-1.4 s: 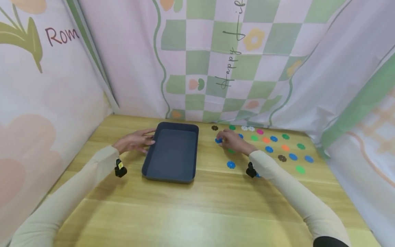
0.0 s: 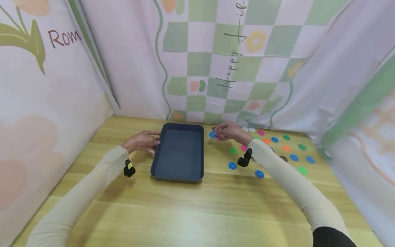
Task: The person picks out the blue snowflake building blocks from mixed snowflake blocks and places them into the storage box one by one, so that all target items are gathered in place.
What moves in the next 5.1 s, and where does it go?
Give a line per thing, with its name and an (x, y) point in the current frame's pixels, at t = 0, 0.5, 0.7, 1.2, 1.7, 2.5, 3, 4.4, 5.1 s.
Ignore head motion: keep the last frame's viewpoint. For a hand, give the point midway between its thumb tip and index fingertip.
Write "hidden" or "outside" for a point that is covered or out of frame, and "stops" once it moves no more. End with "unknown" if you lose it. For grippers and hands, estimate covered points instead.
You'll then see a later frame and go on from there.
blue snowflake block: (212, 134) (198, 131) (192, 131) (177, 134) (173, 134) (177, 134) stops
right hand: (223, 133) (209, 130) (204, 130) (188, 133) (184, 134) (202, 125) (222, 124) (247, 137) (248, 139)

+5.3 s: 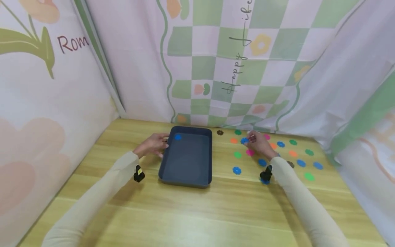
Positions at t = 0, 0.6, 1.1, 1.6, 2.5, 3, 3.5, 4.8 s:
blue snowflake block: (244, 141) (226, 127) (195, 135) (184, 144) (181, 145) stops
right hand: (254, 141) (237, 127) (207, 134) (195, 143) (191, 145) (195, 137) (215, 136) (245, 170)

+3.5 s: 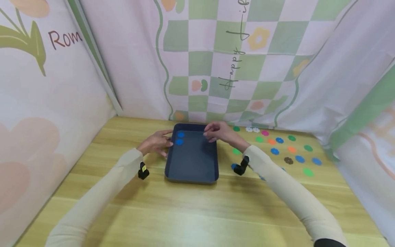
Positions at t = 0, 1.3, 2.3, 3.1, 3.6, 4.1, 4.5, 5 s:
blue snowflake block: (234, 167) (236, 167) (236, 165) (213, 138) (190, 144) (181, 152) (178, 153) (177, 153)
right hand: (213, 133) (244, 167) (245, 166) (224, 137) (200, 143) (191, 150) (188, 152) (193, 145)

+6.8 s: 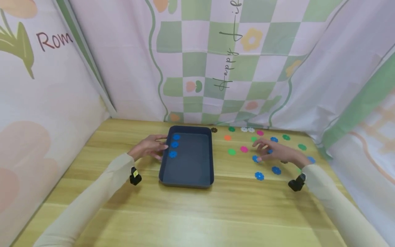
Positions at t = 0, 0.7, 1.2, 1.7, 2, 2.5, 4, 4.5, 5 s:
blue snowflake block: (256, 158) (256, 159) (256, 158) (253, 151) (237, 142) (208, 139) (171, 165) stops
right hand: (263, 153) (263, 159) (263, 160) (261, 149) (249, 142) (219, 140) (184, 159) (195, 152) (210, 148)

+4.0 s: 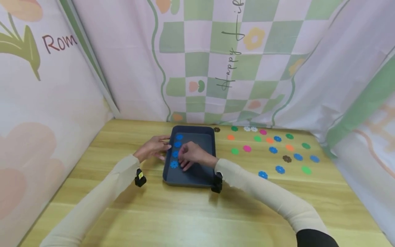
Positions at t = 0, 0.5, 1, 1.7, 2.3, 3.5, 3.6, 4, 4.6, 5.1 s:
blue snowflake block: (263, 175) (263, 175) (263, 175) (263, 175) (262, 175) (251, 172) (246, 169) (218, 152) (182, 169) (174, 175)
right hand: (187, 159) (198, 152) (213, 148) (239, 155) (267, 172) (257, 170) (254, 167) (228, 152) (193, 166) (186, 172)

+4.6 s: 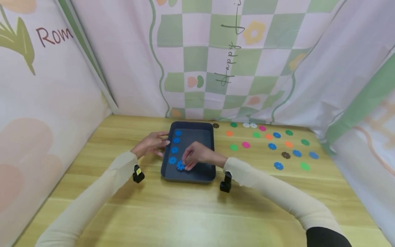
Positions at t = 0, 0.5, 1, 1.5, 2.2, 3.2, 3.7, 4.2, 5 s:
blue snowflake block: (181, 165) (173, 171) stops
blue snowflake block: (272, 146) (272, 146) (272, 146) (272, 146) hidden (272, 145) (270, 146) (264, 141) (213, 126)
right hand: (192, 162) (184, 168) (184, 165) (200, 154) (253, 139) (281, 146) (278, 146) (273, 139) (224, 123)

